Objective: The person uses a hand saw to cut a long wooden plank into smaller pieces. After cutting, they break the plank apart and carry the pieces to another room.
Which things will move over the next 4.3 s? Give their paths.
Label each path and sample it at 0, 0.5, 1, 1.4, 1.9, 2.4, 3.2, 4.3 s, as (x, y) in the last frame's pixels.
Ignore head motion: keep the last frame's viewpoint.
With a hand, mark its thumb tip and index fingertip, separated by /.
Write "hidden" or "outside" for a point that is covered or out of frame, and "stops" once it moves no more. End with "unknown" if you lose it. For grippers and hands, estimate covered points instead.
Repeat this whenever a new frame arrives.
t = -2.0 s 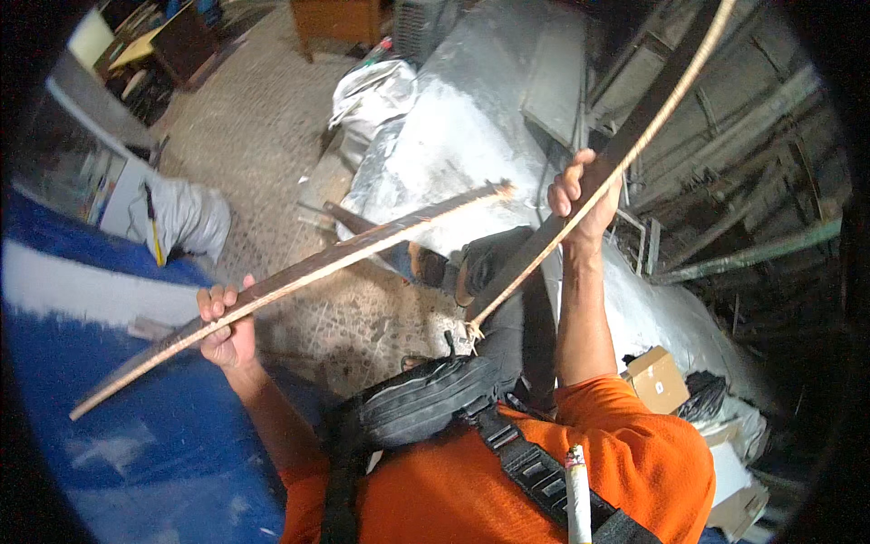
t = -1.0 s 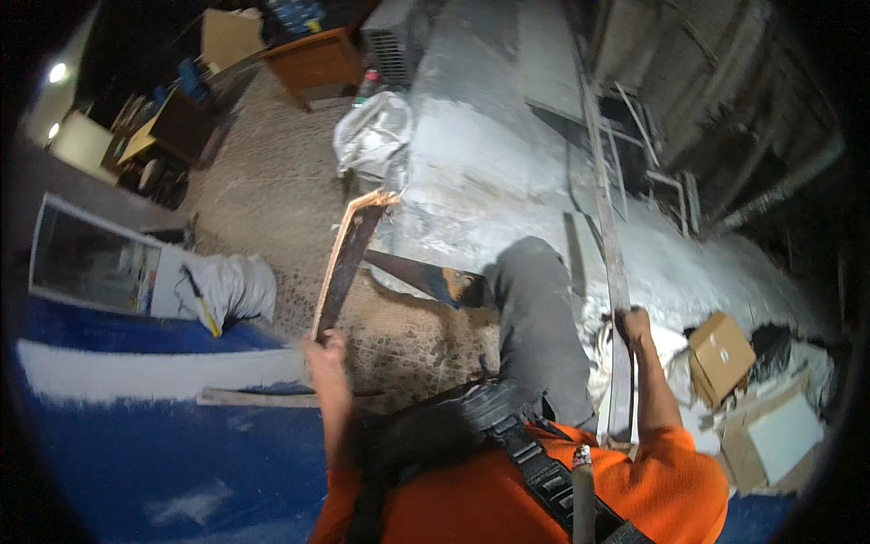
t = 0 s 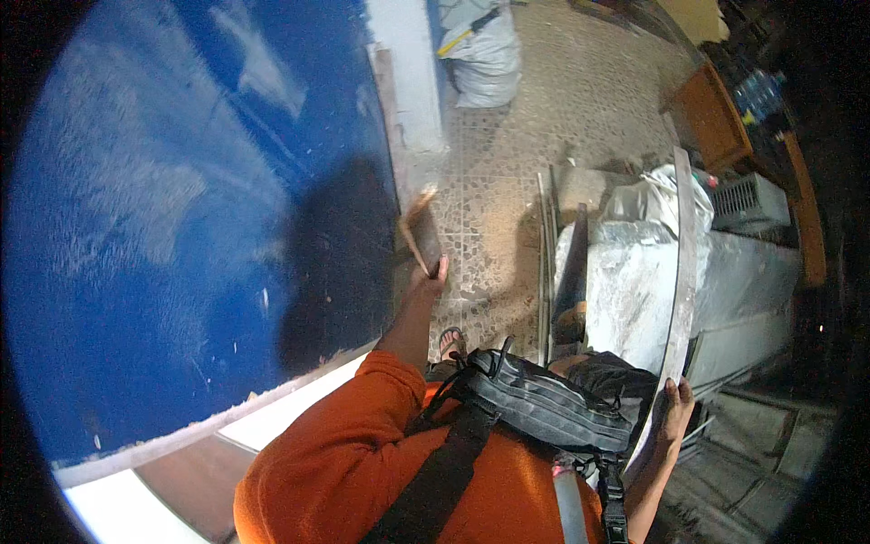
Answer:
hand saw with wooden handle: (574, 282) (574, 282) (574, 282) (574, 282) (574, 282) (574, 282) (564, 285) (628, 251)
brown and white wooden plank piece: (423, 238) (385, 286) (601, 207) stops
brown and white wooden plank piece: (680, 313) (668, 293) (690, 280) (667, 286) (664, 285) (571, 224) (520, 220) (566, 282)
left hand: (428, 261)/(435, 257) (371, 293)/(385, 283) (564, 329)/(576, 287) (645, 390)/(685, 372) (726, 315)/(733, 311) (614, 207)/(613, 208) (529, 185)/(528, 194) (588, 229)/(581, 210)
right hand: (671, 381)/(669, 378) (679, 358)/(674, 365) (704, 249)/(692, 246) (647, 269)/(643, 272) (585, 276)/(589, 268) (515, 300)/(521, 287) (557, 335)/(578, 343) (615, 301)/(629, 290)

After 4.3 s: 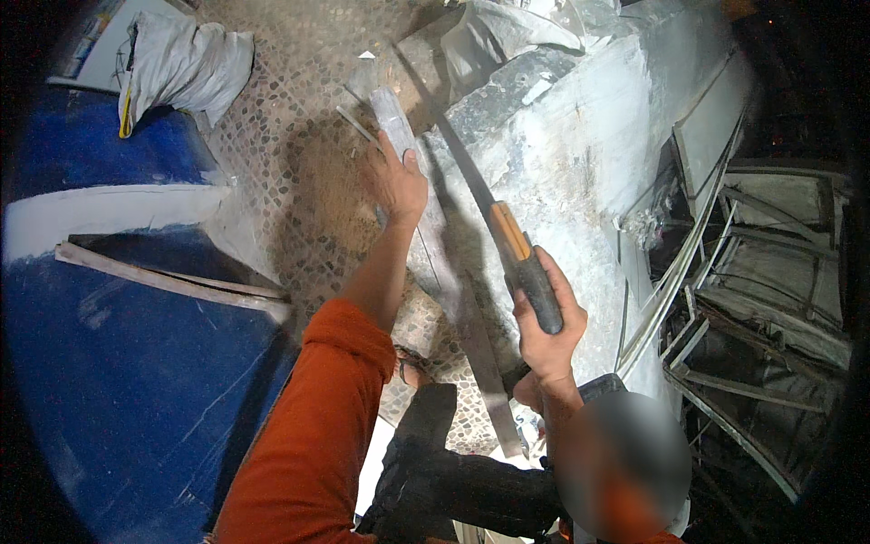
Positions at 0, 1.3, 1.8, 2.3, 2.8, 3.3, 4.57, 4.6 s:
hand saw with wooden handle: (481, 194) (452, 162) (459, 146) (454, 138) (436, 93) (439, 88) (590, 430) (582, 422)
brown and white wooden plank piece: (438, 258) (438, 289) (436, 286) (440, 286) (452, 281) (441, 276) (292, 286) (287, 287)
left hand: (410, 153)/(377, 138) (408, 147)/(395, 143) (409, 155)/(401, 155) (410, 150)/(401, 159) (423, 146)/(414, 149) (410, 150)/(399, 153) (151, 325)/(166, 304) (141, 337)/(155, 312)
right hand: (522, 296)/(538, 253) (489, 276)/(497, 233) (509, 272)/(510, 216) (497, 242)/(502, 199) (470, 167)/(479, 134) (504, 194)/(506, 152) (710, 433)/(716, 360) (713, 433)/(718, 359)

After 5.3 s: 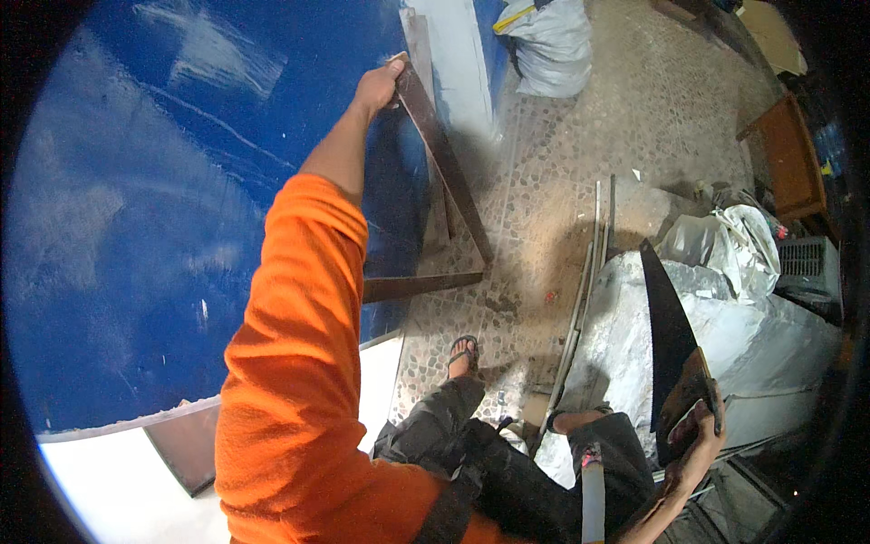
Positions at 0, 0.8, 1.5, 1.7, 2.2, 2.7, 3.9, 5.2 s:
hand saw with wooden handle: (676, 354) (666, 349) (707, 395) (702, 405) (688, 378) (679, 270) (680, 278) (689, 271)
brown and white wooden plank piece: (401, 287) (361, 290) (609, 317) (609, 325) (629, 321) (639, 302) (645, 298) (652, 294)
brown and white wooden plank piece: (442, 156) (454, 170) stops
left hand: (396, 60)/(400, 67) (386, 285)/(375, 291) (616, 268)/(600, 268) (623, 285)/(603, 291) (647, 271)/(650, 247) (639, 260)/(635, 249) (637, 262)/(631, 253) (638, 260)/(629, 256)
right hand: (700, 408)/(711, 384) (702, 407)/(706, 396) (707, 453)/(720, 437) (699, 468)/(708, 460) (686, 449)/(688, 448) (665, 322)/(683, 307) (675, 324)/(686, 314) (681, 312)/(691, 307)

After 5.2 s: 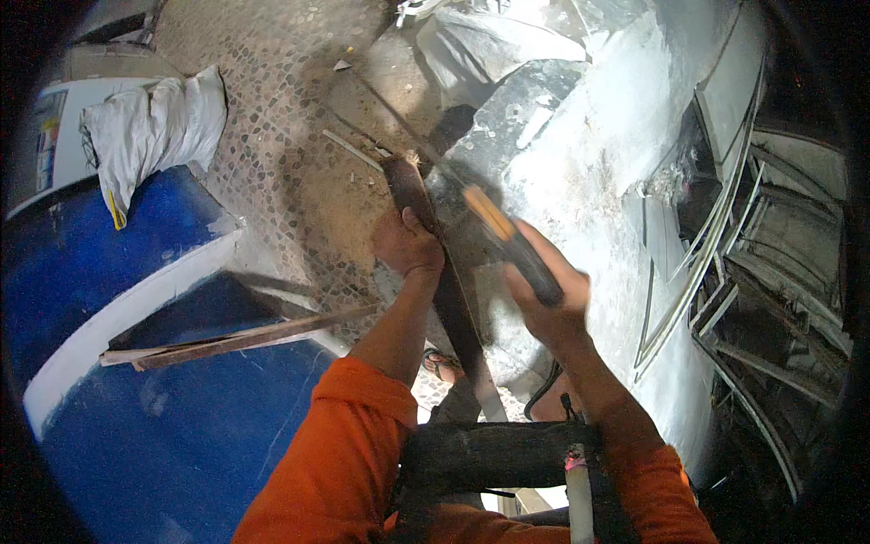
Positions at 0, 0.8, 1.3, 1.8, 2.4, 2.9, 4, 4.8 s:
hand saw with wooden handle: (455, 184) (468, 174) (503, 294) (442, 286) (442, 249) (401, 190) (600, 420) hidden
brown and white wooden plank piece: (446, 286) (445, 294) (437, 305) (442, 324) (452, 313) (447, 317) (435, 326) (388, 535)
left hand: (412, 204)/(405, 201) (437, 209)/(386, 197) (404, 193)/(402, 193) (409, 222)/(383, 208) (413, 224)/(398, 215) (423, 226)/(394, 215) (427, 254)/(383, 240) outside/(368, 541)
right hand: (508, 268)/(522, 227) (522, 246)/(540, 204) (538, 373)/(558, 336) (506, 348)/(516, 307) (531, 323)/(483, 314) (469, 237)/(420, 228) (614, 517)/(616, 509) (391, 528)/(383, 513)

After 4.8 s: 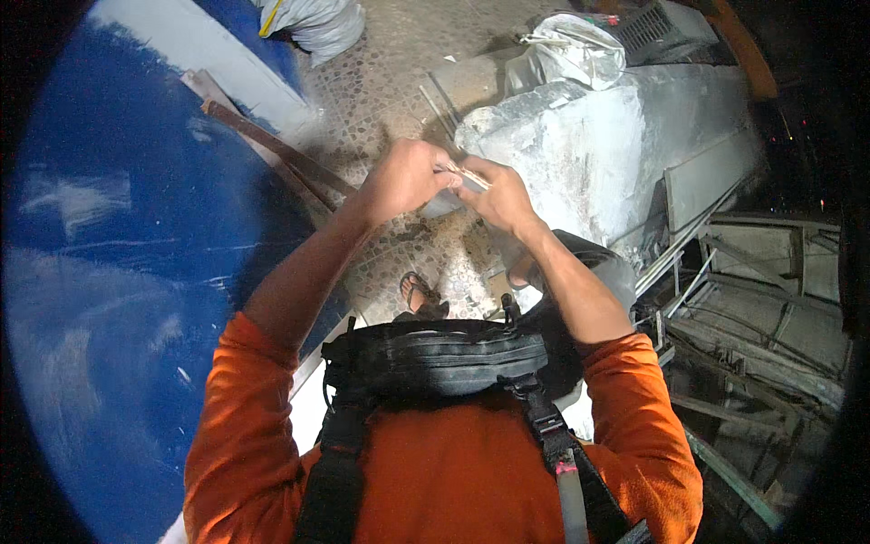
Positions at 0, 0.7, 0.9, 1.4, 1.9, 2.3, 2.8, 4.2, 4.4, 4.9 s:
hand saw with wooden handle: hidden hidden hidden hidden (414, 166) (537, 120) (584, 180) (434, 127) (424, 136) (470, 154)
brown and white wooden plank piece: (455, 188) (415, 190) (398, 181) (402, 198) (339, 214) (279, 204) (291, 178) (255, 126) (256, 135) (258, 152)
brown and white wooden plank piece: (279, 148) (279, 148) (279, 148) (279, 148) (279, 148) (279, 148) (279, 148) hidden (228, 97) (254, 123)
pair of pale wooden plank pieces: (252, 140) (252, 140) (252, 140) (252, 140) (252, 140) (252, 140) (252, 140) (252, 140) (245, 138) (227, 132)
left hand: (454, 178)/(447, 171) (398, 189)/(376, 199) (378, 179)/(362, 189) (418, 214)/(384, 178) (335, 203)/(326, 202) (262, 181)/(261, 178) (274, 163)/(275, 162) (242, 111)/(235, 123) (250, 110)/(230, 129) (262, 138)/(250, 153)
right hand: (457, 189)/(461, 169) (410, 192)/(407, 173) (398, 189)/(394, 168) (396, 202)/(400, 178) (465, 193)/(464, 183) (633, 197)/(624, 184) (641, 225)/(640, 218) (475, 130)/(476, 134) (459, 135)/(460, 137) (505, 160)/(507, 157)

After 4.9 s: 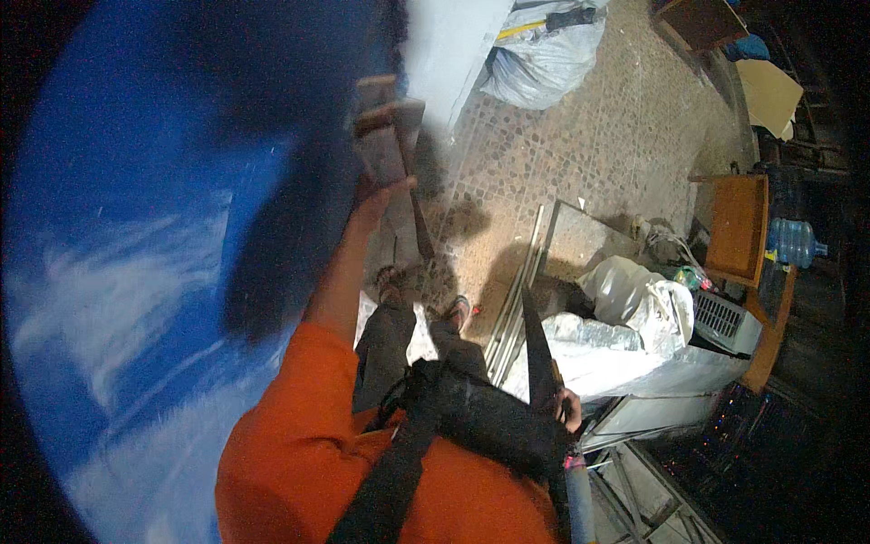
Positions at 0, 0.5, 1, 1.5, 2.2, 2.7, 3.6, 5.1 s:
hand saw with wooden handle: (541, 364) (451, 334) hidden hidden hidden hidden (95, 470) (31, 349)
brown and white wooden plank piece: (389, 184) (322, 425) (332, 539) outside (193, 524) (167, 510) (103, 476) (33, 364)
brown and white wooden plank piece: (409, 143) (307, 401) (306, 539) outside (167, 524) (156, 502) (96, 473) hidden
pair of pale wooden plank pieces: (374, 116) (262, 465) outside outside outside (143, 515) (91, 483) hidden
left hand: (409, 184)/(377, 166) (366, 400)/(347, 385) (330, 532)/(322, 529) outside/(295, 543) (202, 528)/(187, 522) (174, 513)/(163, 499) (103, 473)/(99, 467) (33, 356)/(34, 352)
right hand: (558, 398)/(560, 392) (498, 366)/(498, 341) (452, 374)/(445, 354) (382, 390)/(377, 371) (173, 498)/(166, 487) (153, 505)/(147, 501) unknown

